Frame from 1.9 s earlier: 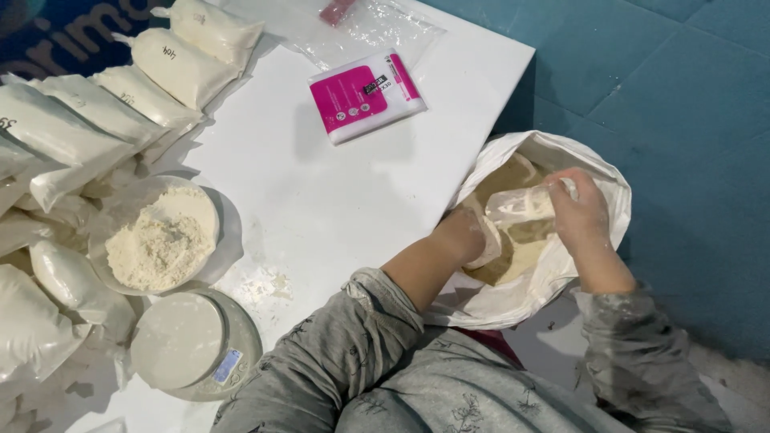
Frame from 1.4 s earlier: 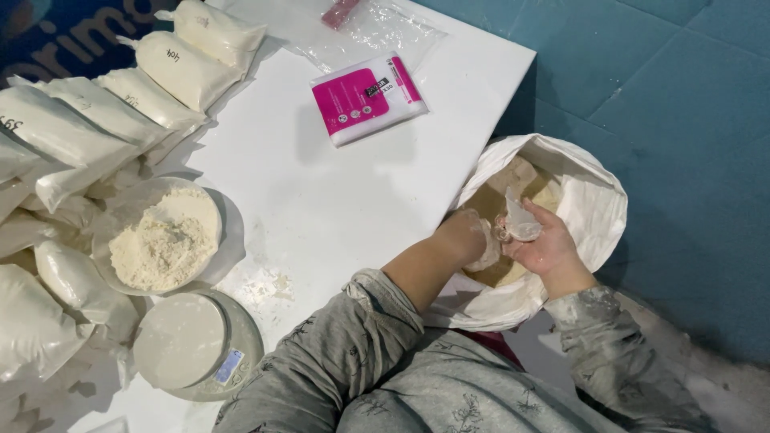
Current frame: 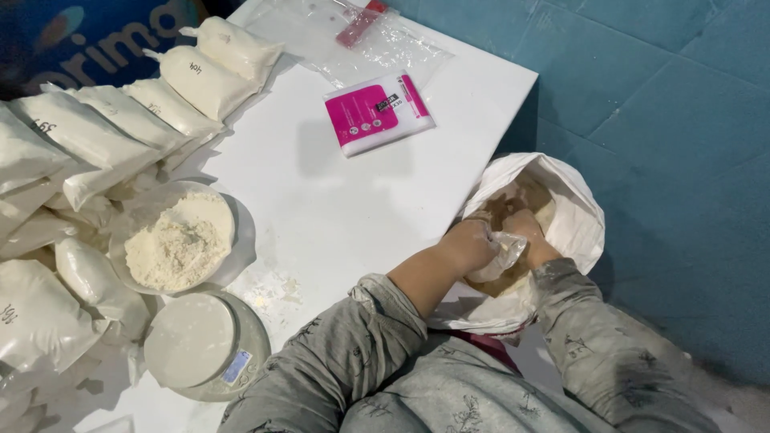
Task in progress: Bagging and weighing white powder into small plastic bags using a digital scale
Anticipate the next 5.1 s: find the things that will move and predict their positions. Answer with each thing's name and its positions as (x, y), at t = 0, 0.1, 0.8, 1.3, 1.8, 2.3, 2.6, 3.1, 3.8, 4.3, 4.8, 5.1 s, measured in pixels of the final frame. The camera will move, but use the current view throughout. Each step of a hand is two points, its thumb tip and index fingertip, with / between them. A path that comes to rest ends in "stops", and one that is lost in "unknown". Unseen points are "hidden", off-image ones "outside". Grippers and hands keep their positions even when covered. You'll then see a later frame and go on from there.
clear plastic bag of powder: (500, 255) (502, 259) (488, 260) (492, 255) (497, 252) (503, 252) (504, 253) (489, 250) (500, 252) (492, 254) (525, 236) (549, 228)
clear plastic scoop: (510, 204) (517, 215) (517, 235) (522, 226) (524, 219) (533, 215) (547, 200) hidden hidden hidden hidden hidden
left hand: (496, 243)/(485, 245) (493, 242)/(486, 244) (482, 241)/(481, 236) (479, 240)/(478, 235) (482, 239)/(481, 236) (489, 244)/(485, 243) (496, 239)/(494, 234) (502, 229)/(503, 222) (499, 232)/(498, 231) (516, 233)/(514, 231) (531, 276)/(526, 228) (523, 274)/(528, 217)
right hand: (511, 233)/(506, 230) (506, 226)/(507, 228) (522, 215)/(528, 211) (534, 213)/(544, 210) (540, 208)/(532, 208) (552, 196)/(542, 201) (564, 183)/(575, 181) (490, 263)/(492, 222) (510, 249)/(514, 216) (492, 239)/(492, 223) (548, 200)/(543, 215) (603, 185)/(599, 194)

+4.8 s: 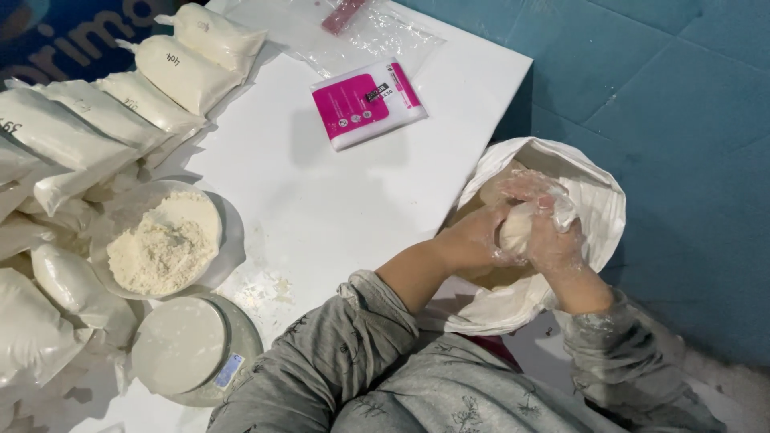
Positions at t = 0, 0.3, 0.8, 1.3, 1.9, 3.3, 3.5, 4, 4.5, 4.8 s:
clear plastic bag of powder: (527, 226) (551, 216) (611, 202) (555, 233) (533, 231) outside outside (56, 382) (92, 344) (72, 361)
left hand: (534, 268)/(529, 218) (526, 265)/(530, 206) (513, 242)/(524, 237) (520, 215)/(527, 243) (495, 191)/(528, 206) (283, 431)/(220, 317) outside/(48, 352) (142, 396)/(62, 328) (129, 372)/(68, 331) (93, 403)/(9, 345)
right hand: (550, 188)/(545, 203) (608, 171)/(602, 180) (754, 144)/(679, 168) (682, 159)/(590, 210) (582, 167)/(536, 196) unknown

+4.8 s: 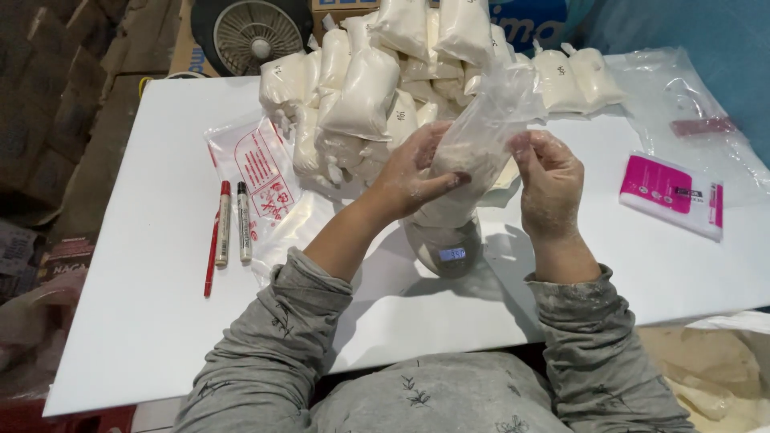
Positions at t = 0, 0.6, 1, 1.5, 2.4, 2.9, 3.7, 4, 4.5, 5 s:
clear plastic scoop: hidden hidden hidden hidden (725, 373) (713, 378) (695, 386) (726, 378) stops
left hand: (466, 182)/(458, 124) (449, 169)/(440, 104) (542, 276)/(560, 211) outside outside/(756, 331) outside/(752, 336) outside/(742, 339) (733, 355)/(722, 340) (709, 364)/(730, 339) (740, 386)/(763, 347)
right hand: (514, 138)/(513, 144) (548, 147)/(544, 127) (595, 210)/(604, 190) outside (733, 360)/(720, 359) (655, 352)/(671, 365) (703, 368)/(692, 375) (760, 369)/(738, 370) outside outside/(759, 358)

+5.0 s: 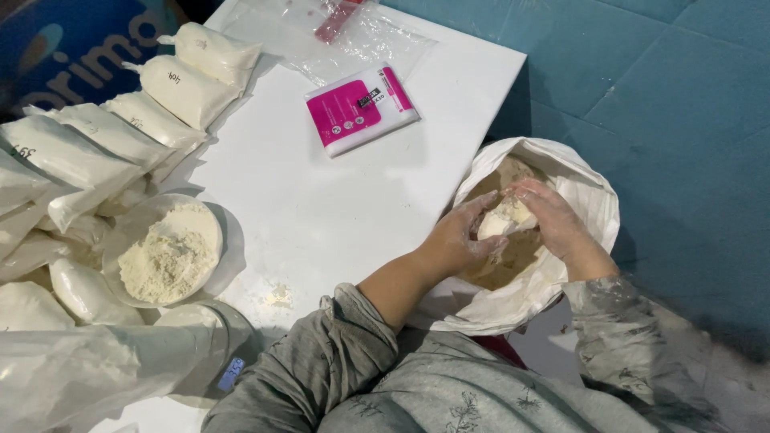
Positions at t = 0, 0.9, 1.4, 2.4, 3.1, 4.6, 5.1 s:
clear plastic bag of powder: (102, 367) (102, 367) (102, 367) (85, 337) (89, 331) (130, 288) (129, 291)
clear plastic scoop: (508, 216) (538, 184) (338, 163) outside hidden hidden hidden
left hand: (505, 244)/(498, 193) (485, 265)/(485, 212) outside/(194, 340) unknown
right hand: (517, 189)/(514, 183) (569, 129)/(547, 149) (364, 56)/(347, 91) outside unknown

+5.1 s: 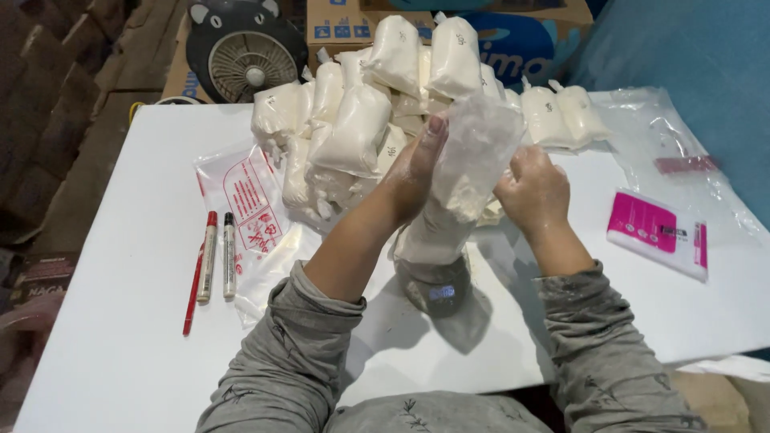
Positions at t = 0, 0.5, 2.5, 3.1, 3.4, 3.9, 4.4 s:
clear plastic bag of powder: (457, 186) (462, 181) (431, 159) (438, 165) (448, 172) (456, 173) (457, 175)
left hand: (442, 108)/(460, 116) (484, 119)/(477, 108) (410, 134)/(416, 123) (416, 130)/(426, 115) (427, 132)/(444, 127) (440, 145)/(456, 129) (443, 144)/(459, 130)
right hand: (503, 175)/(512, 168) (479, 158)/(485, 150) (421, 284)/(431, 230) (425, 320)/(420, 284) (419, 322)/(414, 298) (429, 319)/(419, 295) (439, 308)/(435, 298)

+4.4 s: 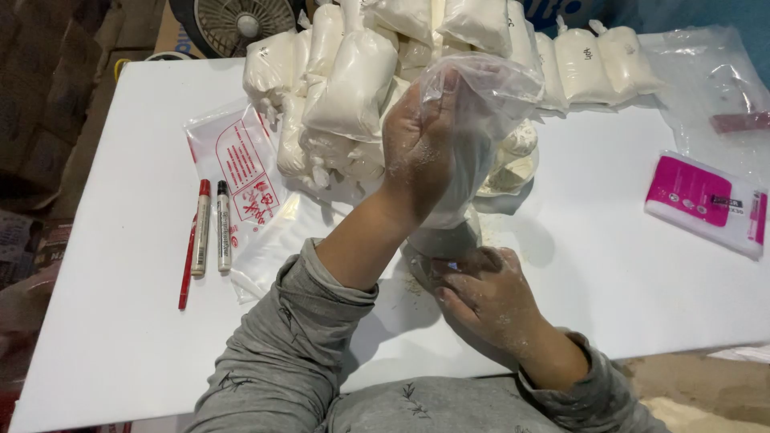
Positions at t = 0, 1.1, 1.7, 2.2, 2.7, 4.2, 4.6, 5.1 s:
clear plastic bag of powder: (469, 138) (475, 142) (477, 138) (479, 135) (479, 136) (485, 135) stops
left hand: (450, 99)/(472, 81) (456, 89)/(477, 105) (489, 106)/(455, 152) (494, 118)/(504, 121) (498, 117)/(503, 130) (502, 113)/(507, 132) (504, 116)/(500, 140) (506, 118)/(471, 155)
right hand: (445, 288)/(441, 277) (423, 304)/(418, 268) (472, 266)/(468, 265) (453, 291)/(445, 273) (466, 285)/(467, 283) (464, 281)/(466, 285) (479, 274)/(468, 275) (475, 276)/(450, 274)

